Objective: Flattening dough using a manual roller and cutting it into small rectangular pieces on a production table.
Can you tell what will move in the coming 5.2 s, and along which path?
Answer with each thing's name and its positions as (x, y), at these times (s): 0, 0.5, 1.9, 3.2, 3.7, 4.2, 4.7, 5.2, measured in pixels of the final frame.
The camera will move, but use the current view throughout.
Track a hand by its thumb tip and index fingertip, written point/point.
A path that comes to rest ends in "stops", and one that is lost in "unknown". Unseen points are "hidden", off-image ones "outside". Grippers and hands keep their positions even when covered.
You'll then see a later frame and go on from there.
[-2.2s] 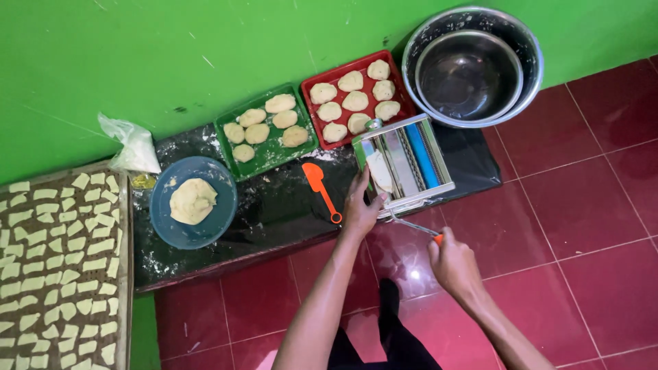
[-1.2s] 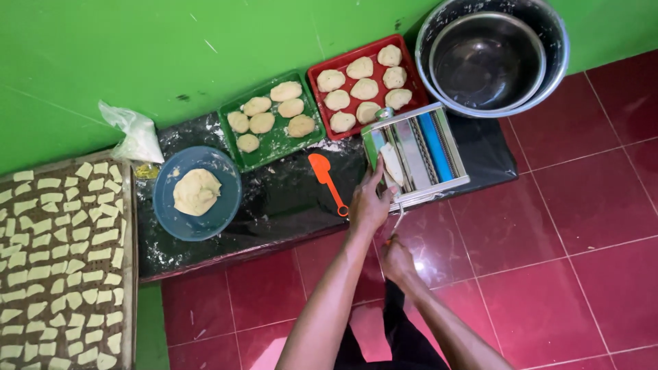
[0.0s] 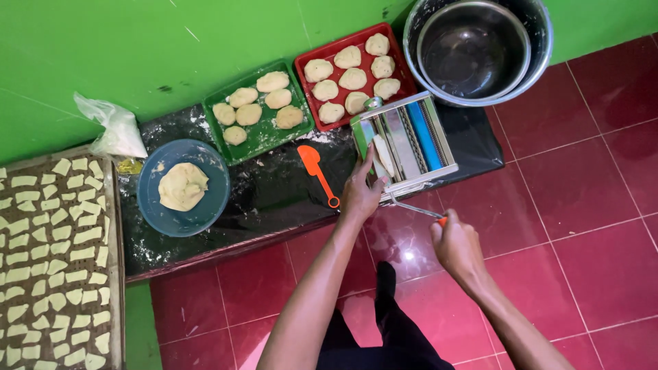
dough roller crank with orange handle: (442, 220) (427, 216) (396, 233) (401, 219) (377, 228) (370, 240) (430, 217) (417, 217)
left hand: (387, 180)/(369, 142) (383, 177)/(366, 140) (382, 175)/(364, 136) (381, 174)/(362, 135) (352, 138)/(369, 144) (334, 136)/(371, 140) (336, 143)/(362, 148) (359, 144)/(370, 146)
right hand: (435, 223)/(444, 217) (423, 217)/(435, 216) (392, 236)/(396, 235) (396, 219)/(402, 218) (372, 232)/(377, 231) (361, 245)/(366, 252) (427, 217)/(429, 219) (412, 221)/(414, 220)

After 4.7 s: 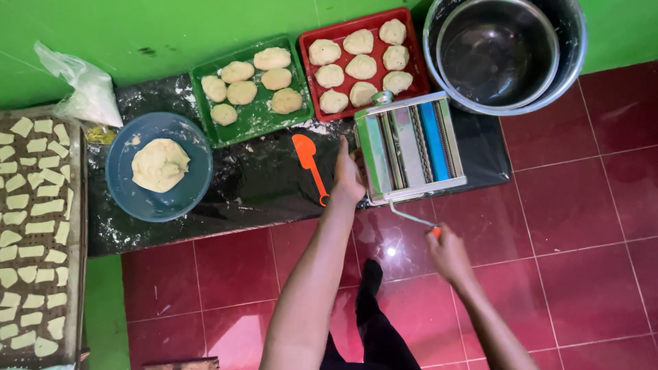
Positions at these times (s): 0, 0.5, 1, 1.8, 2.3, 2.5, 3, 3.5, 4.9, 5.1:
small piece of pale dough: hidden hidden (364, 162) (306, 176) (292, 180) (288, 184) (278, 183) (260, 184) (270, 169) (279, 167)
dough roller crank with orange handle: (436, 231) (421, 230) (427, 231) (424, 224) stops
left hand: (341, 138)/(368, 146) (366, 141)/(378, 145) (365, 155)/(360, 143) (283, 175)/(279, 163) (268, 184)/(263, 172) (264, 186)/(260, 175) (253, 186)/(249, 175) (238, 193)/(233, 180) (243, 183)/(237, 165) (254, 180)/(249, 159)
right hand: (431, 230)/(432, 231) (414, 232)/(416, 231) (420, 232)/(421, 232) (410, 233)/(421, 229) (316, 181)/(324, 162) (309, 173)/(319, 166) (298, 170)/(302, 167) (277, 172)/(280, 165) (299, 156)/(304, 150) (310, 157)/(316, 149)

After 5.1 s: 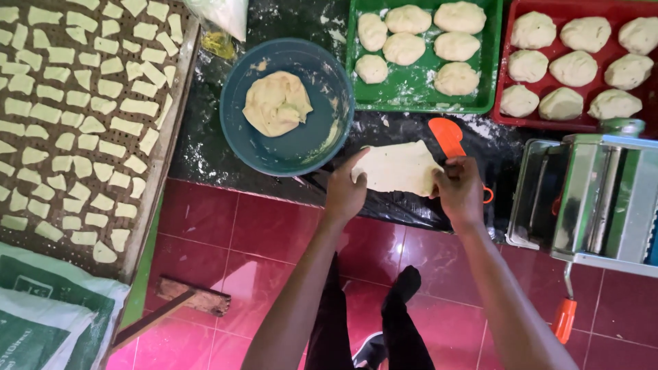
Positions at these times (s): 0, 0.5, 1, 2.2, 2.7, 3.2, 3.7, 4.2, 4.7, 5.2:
small piece of pale dough: (396, 169) (394, 168) (392, 168) (395, 162) (397, 162) (403, 165) (395, 164) (381, 161) (381, 163) (391, 162)
left hand: (363, 175)/(367, 148) (354, 186)/(363, 163) (354, 182)/(356, 178) (354, 163)/(351, 163) (393, 194)/(380, 160) (369, 182)/(367, 157) (358, 172)/(352, 164) (363, 161)/(360, 159) (367, 166)/(360, 158) (373, 161)/(372, 153)
right hand: (436, 171)/(447, 164) (444, 177)/(446, 159) (431, 196)/(426, 183) (405, 189)/(409, 154) (404, 194)/(408, 158) (425, 176)/(442, 170) (426, 167)/(433, 164) (378, 179)/(370, 169) (381, 207)/(379, 166) (403, 180)/(397, 162)

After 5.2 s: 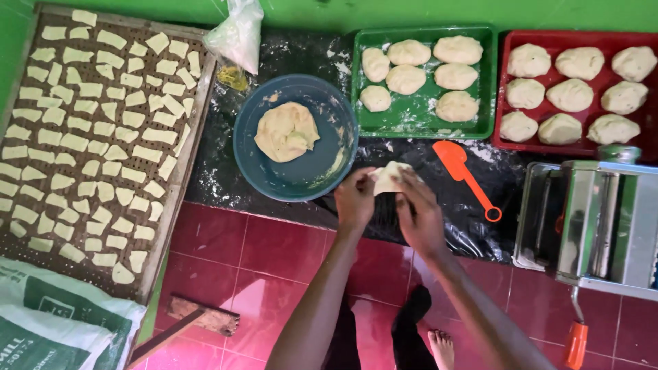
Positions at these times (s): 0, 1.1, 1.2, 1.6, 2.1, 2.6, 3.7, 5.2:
left hand: (374, 177)/(372, 169) (373, 186)/(374, 178) (379, 190)/(374, 180) (379, 190)/(376, 184) (381, 184)/(378, 178) (374, 217)/(382, 205) (389, 179)/(382, 177) (377, 180)/(366, 173)
right hand: (402, 195)/(395, 177) (397, 190)/(397, 173) (398, 191)/(397, 175) (399, 192)/(400, 176) (399, 190)/(403, 164) (406, 204)/(406, 181) (401, 184)/(403, 176) (398, 192)/(394, 174)

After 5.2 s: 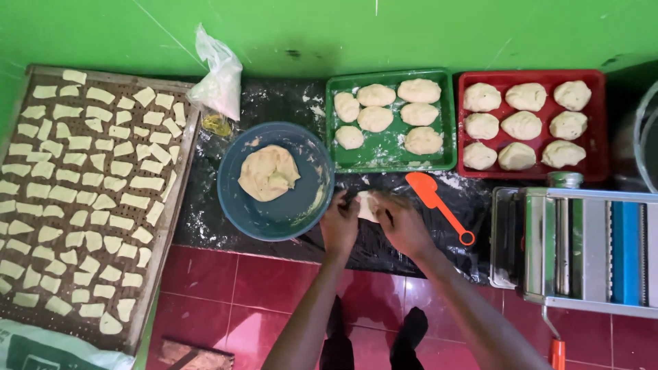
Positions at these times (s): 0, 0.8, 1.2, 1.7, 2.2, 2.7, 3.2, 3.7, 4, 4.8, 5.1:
small piece of pale dough: (367, 207) (403, 227) (488, 255) (532, 246) (525, 240) (526, 237) (518, 235) (528, 237) (534, 243) (548, 245) (542, 240)
dough roller crank with orange handle: (558, 354) (558, 354) (558, 354) (558, 354) (508, 328) (446, 309) (469, 361) outside (582, 369) (471, 313) (446, 322)
left hand: (358, 200)/(348, 194) (390, 215)/(380, 198) (485, 262)/(476, 252) (543, 251)/(517, 240) (540, 244)/(512, 232) (524, 248)/(516, 227) (522, 238)/(506, 222) (536, 244)/(517, 227) (520, 245)/(522, 227) (523, 278)/(537, 237) (517, 274)/(530, 231)
right hand: (378, 209)/(373, 193) (410, 220)/(412, 219) (504, 257)/(509, 254) (541, 342)/(569, 338) (498, 324)/(501, 322) (436, 309)/(443, 306) (448, 352)/(444, 357) outside (558, 359)/(570, 359) (461, 313)/(467, 307) (434, 322)/(439, 315)

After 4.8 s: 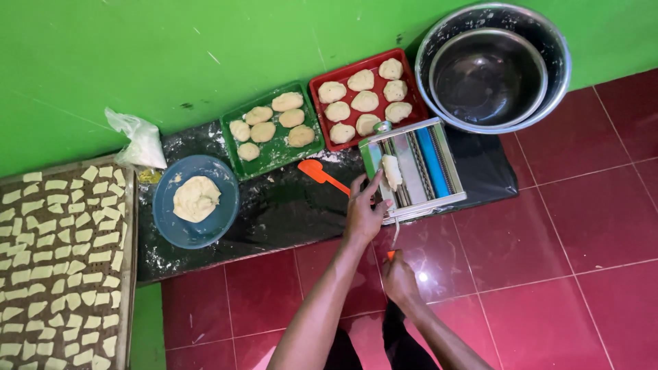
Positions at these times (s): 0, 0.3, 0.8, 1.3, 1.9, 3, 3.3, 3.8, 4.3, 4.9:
dough roller crank with orange handle: (392, 255) (365, 265) (384, 271) (446, 249) (398, 249) (417, 260) (446, 246) (404, 249) (360, 265) (419, 255)
left hand: (390, 203)/(379, 169) (387, 203)/(379, 168) (388, 203)/(377, 169) (387, 203)/(377, 169) (387, 201)/(377, 166) (387, 202)/(378, 168) (387, 202)/(358, 165) stops
right hand: (389, 260)/(396, 255) (361, 271)/(367, 266) (380, 276)/(386, 273) (443, 255)/(450, 252) (397, 260)/(404, 253) (414, 267)/(420, 266) (444, 254)/(452, 250) (401, 255)/(408, 252) (356, 272)/(361, 268) (418, 265)/(421, 265)

